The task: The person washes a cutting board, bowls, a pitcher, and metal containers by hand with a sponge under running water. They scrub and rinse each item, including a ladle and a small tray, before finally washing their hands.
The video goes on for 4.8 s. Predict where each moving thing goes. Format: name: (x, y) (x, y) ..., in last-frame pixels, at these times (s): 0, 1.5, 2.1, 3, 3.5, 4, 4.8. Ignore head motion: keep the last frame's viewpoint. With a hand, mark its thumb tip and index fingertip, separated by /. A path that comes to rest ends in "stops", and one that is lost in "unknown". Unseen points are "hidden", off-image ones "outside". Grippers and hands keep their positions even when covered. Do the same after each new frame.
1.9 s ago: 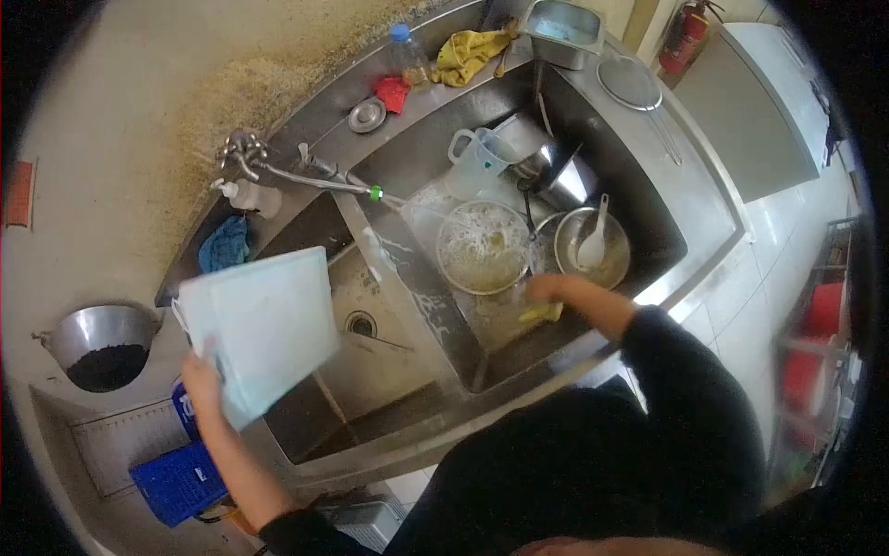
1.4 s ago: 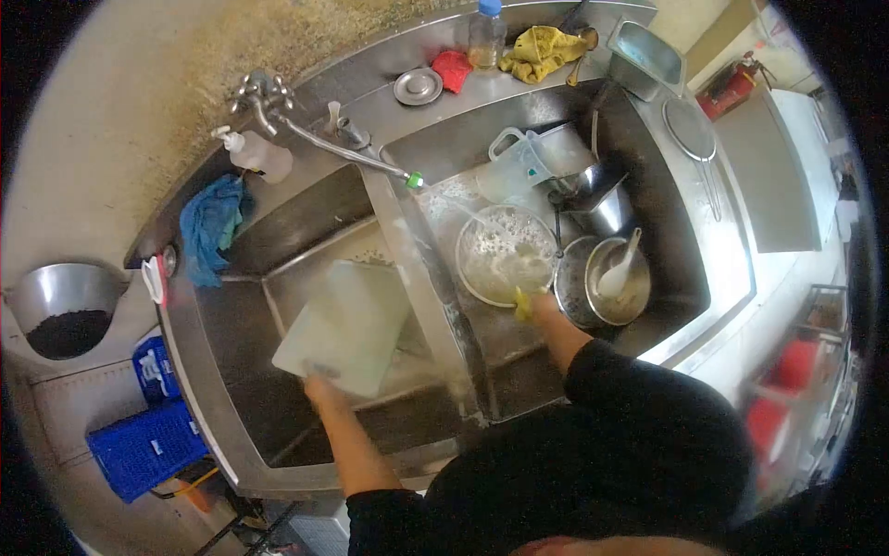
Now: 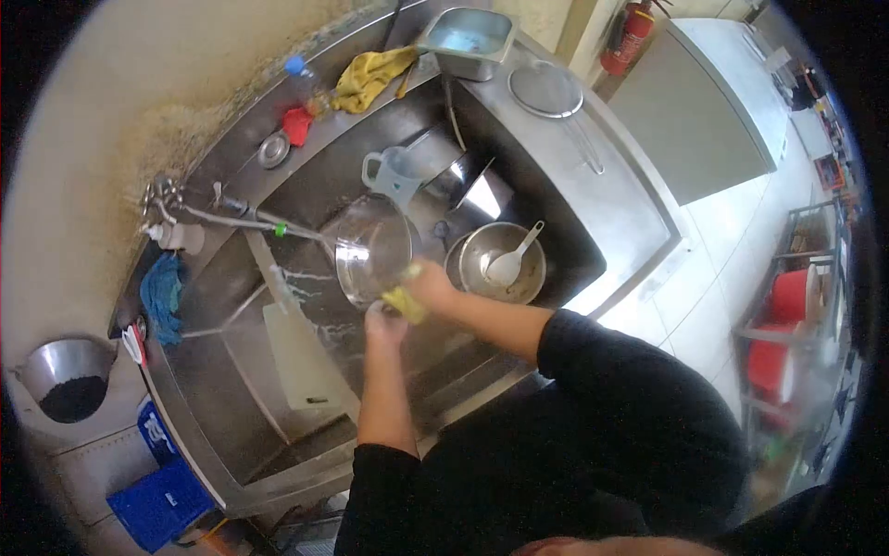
yellow sponge: (404, 302) (387, 222) (377, 304) (385, 231) (357, 299) (370, 322) (385, 291)
large steel bowl: (375, 253) (408, 245) (393, 253) (378, 248) (382, 265) (376, 265) (363, 254)
left hand: (381, 295)/(388, 283) (399, 307)/(387, 292) (395, 322)/(382, 305) (376, 313)/(348, 292) (383, 333)/(349, 318) (377, 344)/(353, 317) (342, 321)/(300, 288)
right hand: (400, 271)/(407, 262) (387, 231)/(385, 207) (375, 293)/(364, 281) (391, 249)/(378, 240) (370, 297)/(353, 289) (365, 330)/(344, 322) (388, 274)/(381, 269)

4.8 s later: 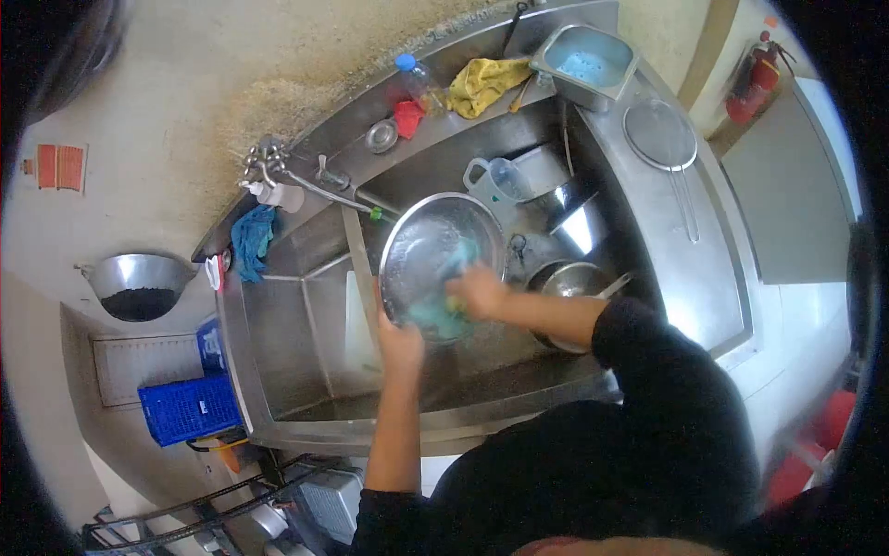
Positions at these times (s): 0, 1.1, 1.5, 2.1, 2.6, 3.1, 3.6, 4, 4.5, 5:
yellow sponge: (456, 302) (411, 292) (439, 244) (422, 320) (445, 302) (466, 286) (586, 59) (574, 68) stops
large steel bowl: (442, 267) (465, 271) (425, 276) (424, 272) (403, 264) (355, 276) (348, 340) (366, 347) stops
left hand: (406, 322)/(375, 283) (430, 335)/(402, 305) (404, 340)/(378, 304) (403, 335)/(376, 304) (386, 333)/(352, 293) (330, 337)/(288, 308) (339, 365)/(332, 368) (362, 365)/(355, 366) (370, 320)/(356, 304) (434, 327)/(433, 309)
right hand: (463, 287)/(458, 281) (413, 317)/(395, 293) (439, 266)/(428, 256) (417, 304)/(404, 296) (411, 247)/(398, 246) (479, 288)/(459, 274) (562, 72)/(566, 39) (517, 276)/(518, 274) (481, 260)/(485, 259) (521, 290)/(520, 290)

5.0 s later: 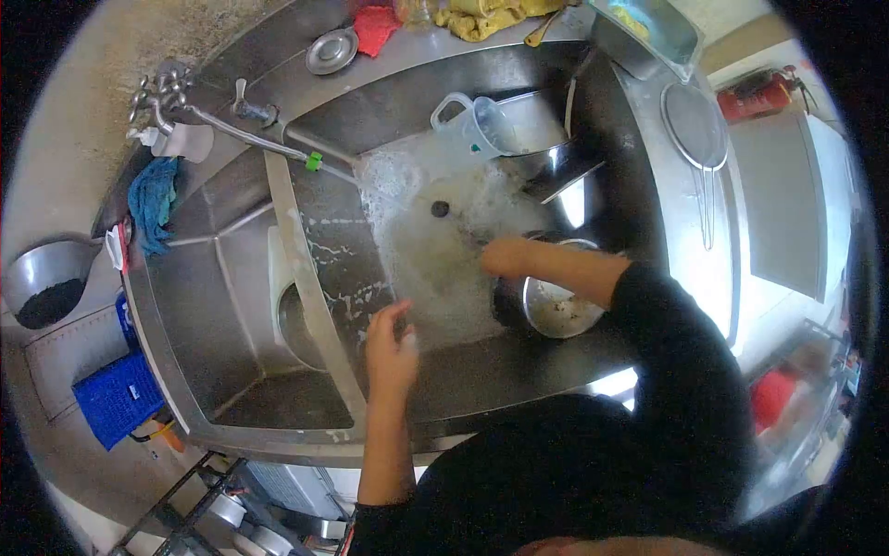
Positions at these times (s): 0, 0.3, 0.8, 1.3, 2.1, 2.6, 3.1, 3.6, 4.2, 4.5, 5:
yellow sponge: (629, 21) (629, 21) (623, 21) (618, 21) (473, 205) (417, 300) (471, 279) (537, 254) (381, 218) (454, 261) (493, 285)
medium steel bowl: (517, 285) (469, 253) (429, 216) (452, 211) (508, 217) (446, 244) (426, 241) (423, 226) (409, 249) (197, 314) (284, 316)
round steel pot with batter residue: (563, 292) (563, 292) (563, 292) (563, 292) (563, 292) (563, 292) (563, 292) (563, 292) (563, 292) (527, 306) (448, 245)
white rice paddle: (592, 283) (592, 283) (592, 283) (592, 283) (592, 283) (592, 283) (592, 283) (592, 283) (592, 283) (529, 299) (454, 242)
left hand: (408, 332)/(405, 307) (419, 318)/(401, 285) (417, 255)/(409, 240) (423, 269)/(389, 234) (477, 281)/(471, 268) (445, 310)/(435, 284) (426, 296)/(407, 271) (351, 271)/(373, 246) (332, 298)/(340, 275) (176, 373)/(172, 355) (300, 336)/(292, 334)
right hand: (501, 267)/(498, 266) (465, 261)/(463, 258) outside (624, 26)/(618, 12) (481, 168)/(481, 154) (436, 286)/(418, 276) (429, 315)/(412, 293) (504, 216)/(486, 198) (401, 248)/(378, 216) (542, 309)/(537, 295) (482, 271)/(482, 272)

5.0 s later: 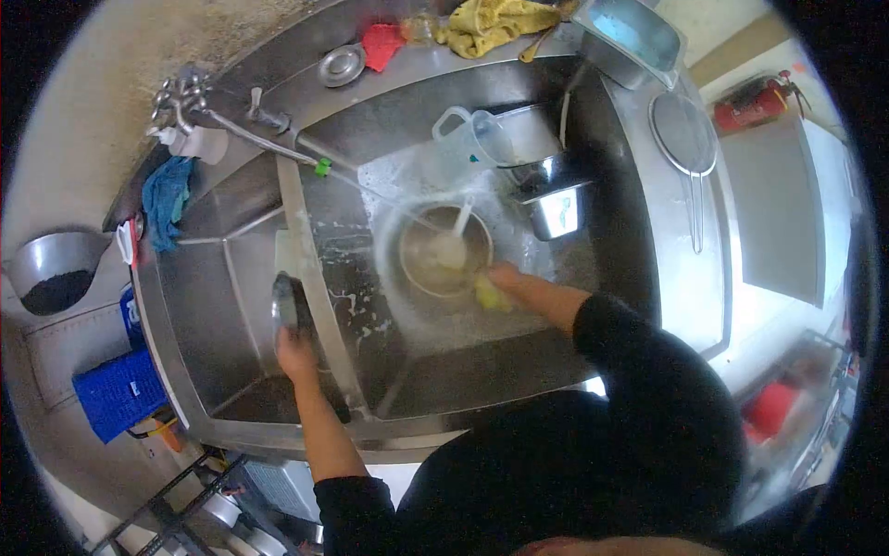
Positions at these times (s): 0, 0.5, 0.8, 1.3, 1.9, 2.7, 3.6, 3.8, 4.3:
yellow sponge: (490, 292) (504, 250) (507, 249) (512, 247) hidden hidden hidden (571, 269) (607, 137)
round steel pot with batter residue: (446, 250) (449, 232) stops
white rice paddle: (451, 246) (454, 219) (454, 219) (454, 219) (454, 219) (454, 219) (454, 219) (454, 219) hidden
square steel food pan: (556, 211) (556, 211) (556, 211) (556, 211) (556, 211) (556, 211) (558, 215) (544, 223) (435, 216)
left hand: (303, 332)/(295, 330) (311, 335)/(310, 331) (307, 350)/(303, 345) (331, 354)/(318, 350) (346, 364)/(331, 350) (354, 359)/(340, 345) (364, 358)/(351, 343) (438, 336)/(429, 320) (424, 218)/(417, 203)
right hand: (480, 277)/(480, 279) (510, 261)/(512, 257) (491, 249)/(493, 245) (474, 248)/(477, 246) (481, 248)/(483, 249) (468, 250)/(473, 251) (549, 203)/(550, 202) (559, 242)/(555, 240) (613, 105)/(614, 93)

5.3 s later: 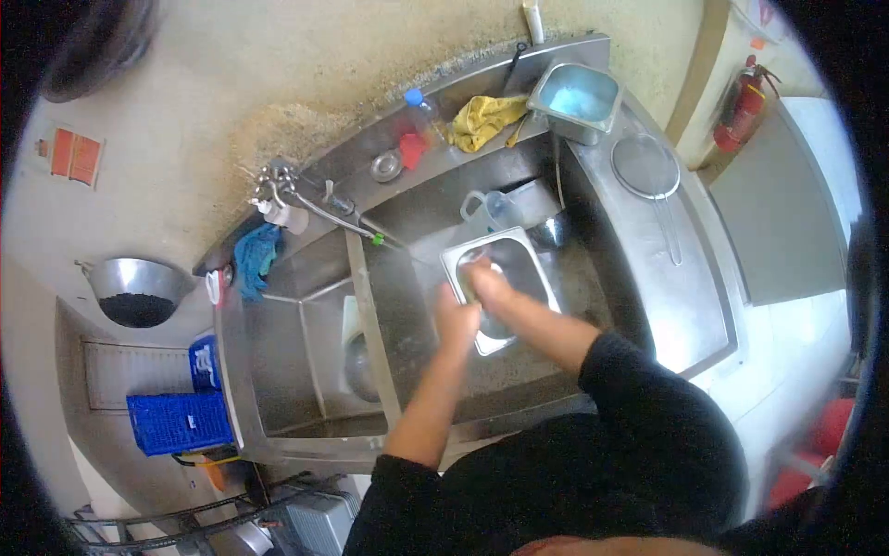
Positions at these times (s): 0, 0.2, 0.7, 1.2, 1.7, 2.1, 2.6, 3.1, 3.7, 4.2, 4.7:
yellow sponge: (472, 275) (457, 340) (443, 302) (401, 283) (407, 287) (412, 290) (419, 294) (428, 260) (472, 294) (505, 283) (536, 273)
square steel food pan: (500, 288) (461, 300) (450, 301) (470, 297) (448, 303) (437, 312) (441, 319) (431, 319) (298, 287) (348, 293) (349, 288)
small steel bowl: (550, 232) (550, 232) (550, 232) (550, 232) (550, 232) (550, 232) (550, 232) (550, 232) (550, 232) (541, 240) (505, 286)
left hand: (464, 300)/(453, 285) (443, 314)/(432, 297) (420, 321)/(414, 308) (434, 313)/(423, 297) (441, 314)/(429, 302) (388, 332)/(400, 314) (419, 326)/(420, 322) (375, 343)/(377, 343) (296, 296)/(290, 294) (364, 297)/(364, 299) (425, 291)/(424, 281)
right hand: (460, 279)/(458, 269) (447, 326)/(439, 321) (447, 314)/(444, 304) (419, 291)/(409, 270) (433, 297)/(429, 289) (477, 283)/(460, 279) (424, 307)/(415, 293) (424, 281)/(424, 275) (461, 303)/(467, 292) (543, 227)/(544, 220) (516, 265)/(514, 263)

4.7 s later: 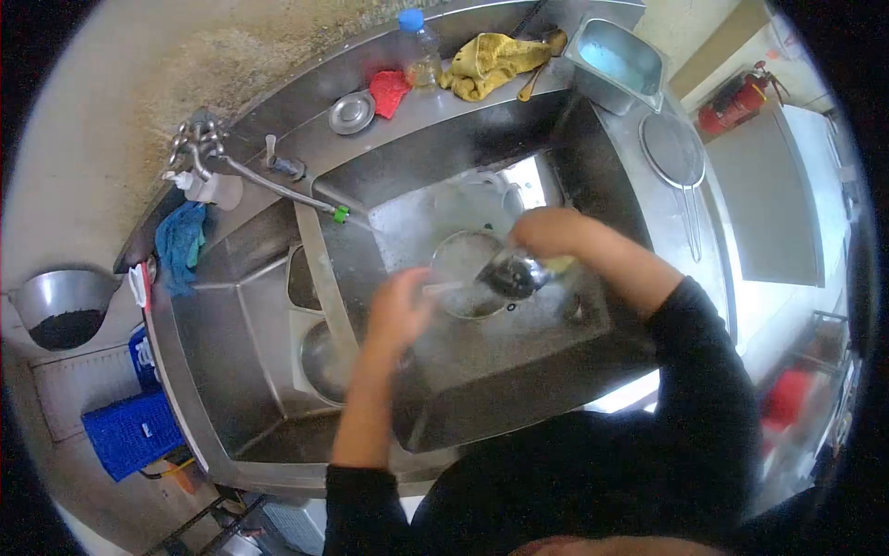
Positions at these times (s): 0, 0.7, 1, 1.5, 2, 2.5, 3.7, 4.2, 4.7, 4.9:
yellow sponge: (558, 264) (532, 281) (521, 287) (505, 297) (494, 300) (497, 288) (606, 66) (470, 270) (473, 265) (454, 273)
small steel bowl: (511, 274) (468, 284) (465, 278) (462, 273) (458, 272) (441, 264) (422, 244) (486, 250) (461, 271) (471, 249)
left hand: (421, 292)/(416, 275) (493, 281)/(482, 277) (497, 278)/(479, 273) (491, 292)/(480, 281) (464, 282)/(457, 287) (465, 283)/(465, 270) (412, 285)/(383, 245) (477, 296)/(457, 274) (445, 313)/(408, 267) (446, 307)/(411, 261)
right hand: (534, 252)/(529, 248) (479, 266)/(477, 257) (476, 272)/(474, 267) (472, 279)/(472, 273) (469, 282)/(476, 276) (467, 249)/(480, 255) (606, 74)/(593, 62) (484, 281)/(472, 264) (476, 294)/(466, 277) (459, 291)/(453, 279)

